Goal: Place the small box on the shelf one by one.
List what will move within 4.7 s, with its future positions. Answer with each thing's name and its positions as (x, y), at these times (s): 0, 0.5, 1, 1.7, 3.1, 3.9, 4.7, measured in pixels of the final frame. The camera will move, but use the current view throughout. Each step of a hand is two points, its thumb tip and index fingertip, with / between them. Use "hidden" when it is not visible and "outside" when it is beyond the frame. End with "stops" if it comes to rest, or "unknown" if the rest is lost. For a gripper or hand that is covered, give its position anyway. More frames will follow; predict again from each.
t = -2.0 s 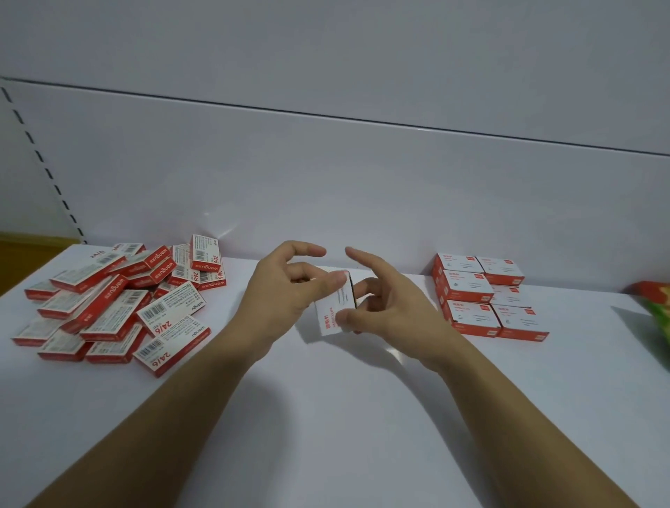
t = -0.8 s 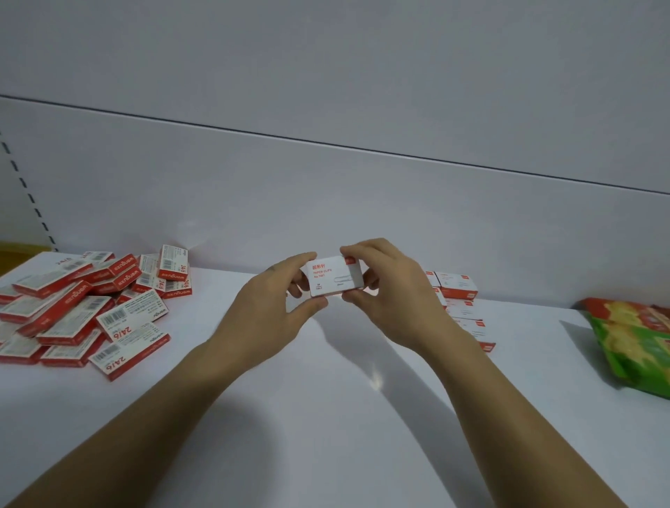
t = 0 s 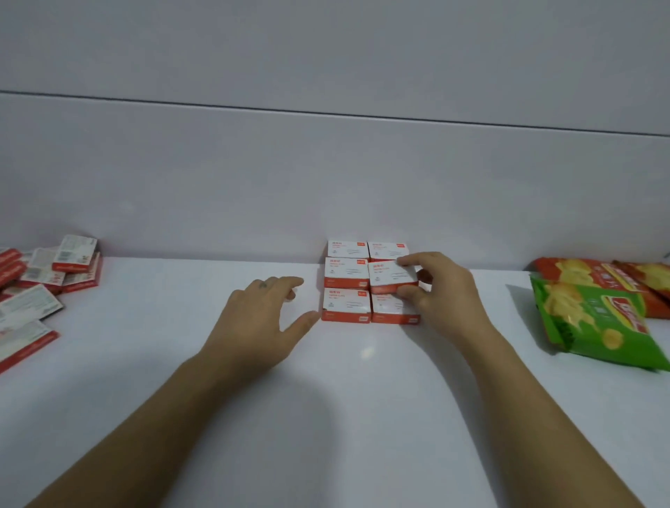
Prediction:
small red and white staple box: (21, 344) (21, 344) (21, 344) (21, 344) (316, 278) (322, 293) (316, 275)
left hand: (317, 305)/(301, 271) (310, 308)/(300, 278) (244, 297)/(237, 267) (53, 336)/outside (319, 295)/(310, 256) (319, 306)/(314, 281) (300, 282)/(300, 247)
right hand: (401, 286)/(400, 259) (398, 282)/(398, 261) (294, 303)/(299, 268) (122, 328)/(126, 288) (333, 299)/(335, 234) (334, 307)/(331, 270) (342, 274)/(326, 271)

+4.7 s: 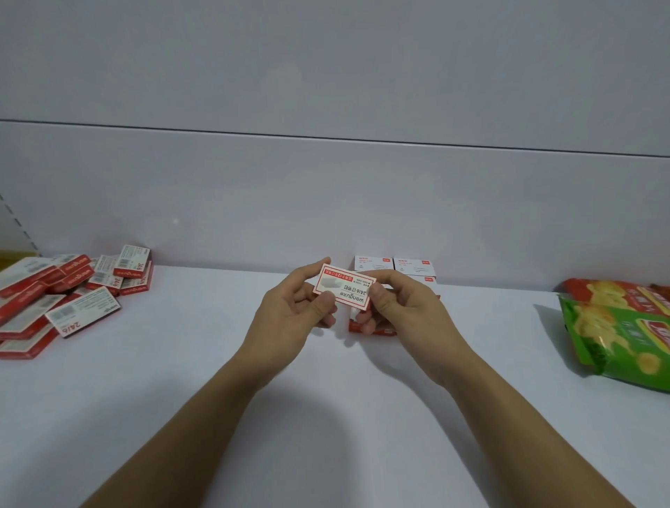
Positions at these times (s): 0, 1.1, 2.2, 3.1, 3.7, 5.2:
small red and white staple box: (344, 286) (332, 291) (264, 270) (285, 272) hidden hidden
small red and white staple box: (83, 311) (83, 311) (83, 311) (83, 311) (83, 311) (173, 290)
left hand: (331, 291)/(331, 259) (314, 285)/(316, 274) (222, 284)/(222, 257) (225, 294)/(230, 269) (196, 279)/(198, 256) (171, 300)/(173, 282)
right hand: (369, 285)/(354, 282) (344, 307)/(345, 261) (272, 272)/(274, 270) (299, 269)/(304, 275) (237, 276)/(250, 255) (212, 293)/(219, 255)

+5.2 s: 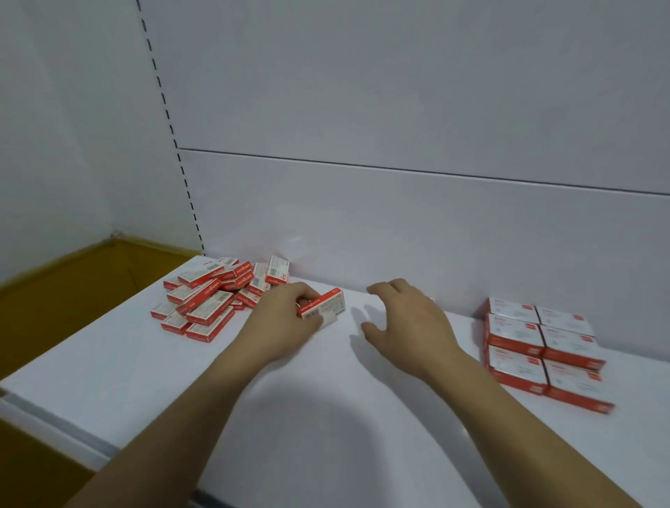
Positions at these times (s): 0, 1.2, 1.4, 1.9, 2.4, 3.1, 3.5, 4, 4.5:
small red and white staple box: (321, 305) (458, 343) (477, 339) (477, 336) (503, 331) (471, 335) (402, 314) (371, 295) (376, 292)
left hand: (321, 314)/(323, 298) (460, 350)/(471, 334) (468, 360)/(463, 315) (451, 350)/(462, 307) (483, 365)/(480, 317) (456, 352)/(460, 308) (393, 324)/(399, 293) (363, 299)/(365, 291) (378, 296)/(368, 287)
right hand: (362, 316)/(367, 280) (479, 332)/(475, 323) (481, 356)/(480, 319) (491, 333)/(490, 322) (490, 334)/(501, 312) (483, 333)/(485, 316) (448, 331)/(444, 309) (434, 297)/(442, 275) (421, 296)/(423, 282)

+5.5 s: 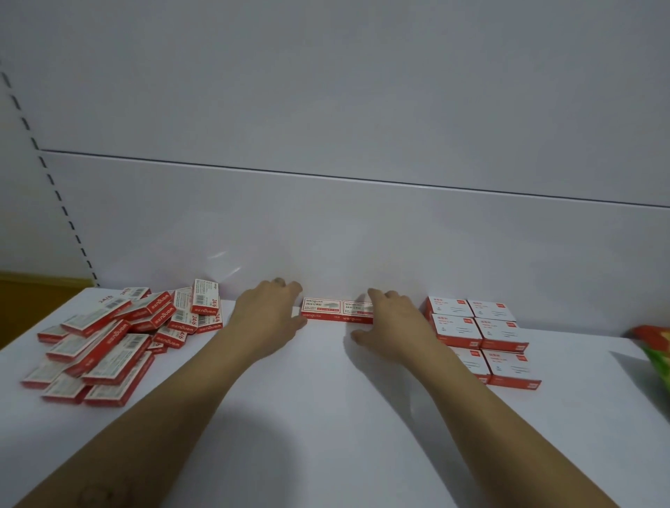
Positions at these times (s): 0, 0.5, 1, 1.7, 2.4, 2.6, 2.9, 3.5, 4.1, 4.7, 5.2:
small red and white staple box: (146, 305) (146, 305) (146, 305) (135, 300) (317, 286) (370, 305) (406, 323) (384, 333) (407, 355) (406, 370) (393, 346)
left hand: (308, 311)/(301, 287) (209, 313)/(197, 276) (142, 328)/(118, 283) (136, 321)/(110, 280) (312, 305)/(297, 251) (365, 321)/(355, 272) (398, 343)/(391, 313) (378, 356)/(372, 323) (396, 376)/(386, 335) (377, 349)/(376, 329) (385, 362)/(375, 328)
right hand: (352, 327)/(366, 293) (233, 319)/(245, 271) (146, 328)/(163, 293) (135, 302)/(140, 287) (333, 299)/(323, 269) (384, 319)/(377, 286) (420, 339)/(416, 297) (374, 344)/(385, 306) (422, 355)/(394, 334) (395, 377)/(381, 331) (403, 343)/(390, 327)

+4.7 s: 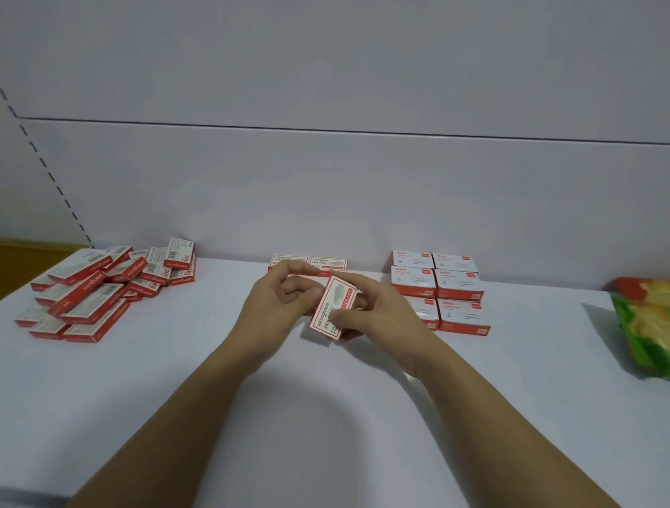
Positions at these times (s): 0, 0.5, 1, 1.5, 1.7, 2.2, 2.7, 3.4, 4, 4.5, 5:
small red and white staple box: (335, 307) (324, 285) (280, 278) (273, 273) (271, 271) (264, 271) (234, 265) stops
small red and white staple box: (179, 252) (179, 252) (179, 252) (179, 252) (179, 252) (179, 252) (179, 252) (183, 250) (203, 243) (252, 262) (262, 277)
left hand: (319, 292)/(320, 275) (328, 304)/(317, 272) (282, 297)/(286, 265) (282, 280)/(281, 263) (282, 279)/(280, 266) (279, 277)/(277, 267) (231, 261)/(228, 234) (195, 256)/(164, 243) (201, 246)/(197, 231) (233, 279)/(235, 246) (244, 295)/(248, 263)
right hand: (332, 317)/(322, 275) (345, 287)/(335, 273) (309, 291)/(305, 268) (314, 280)/(312, 266) (307, 275)/(308, 261) (311, 283)/(313, 260) (251, 263)/(264, 222) (206, 284)/(219, 250) (212, 266)/(227, 223) (254, 278)/(257, 242) (276, 294)/(265, 261)

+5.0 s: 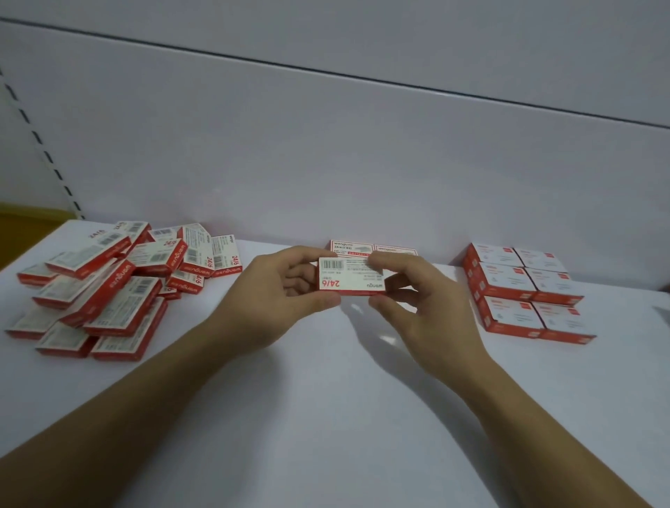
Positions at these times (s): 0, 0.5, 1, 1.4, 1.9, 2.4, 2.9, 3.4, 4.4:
small red and white staple box: (351, 275) (358, 279) (341, 270) (335, 285) (358, 284) (367, 286) (406, 274) (402, 274) (396, 280)
left hand: (337, 300)/(339, 259) (327, 272)/(344, 273) (323, 263)/(335, 243) (338, 288)/(340, 239) (351, 298)/(355, 265) (349, 287)/(356, 261) (346, 289)/(329, 261) (345, 292)/(335, 267) (166, 276)/(138, 221)
right hand: (373, 299)/(368, 259) (384, 271)/(371, 260) (365, 297)/(359, 266) (335, 320)/(335, 270) (378, 280)/(372, 269) (373, 306)/(370, 266) (407, 285)/(405, 258) (401, 279)/(394, 272) (175, 285)/(196, 239)

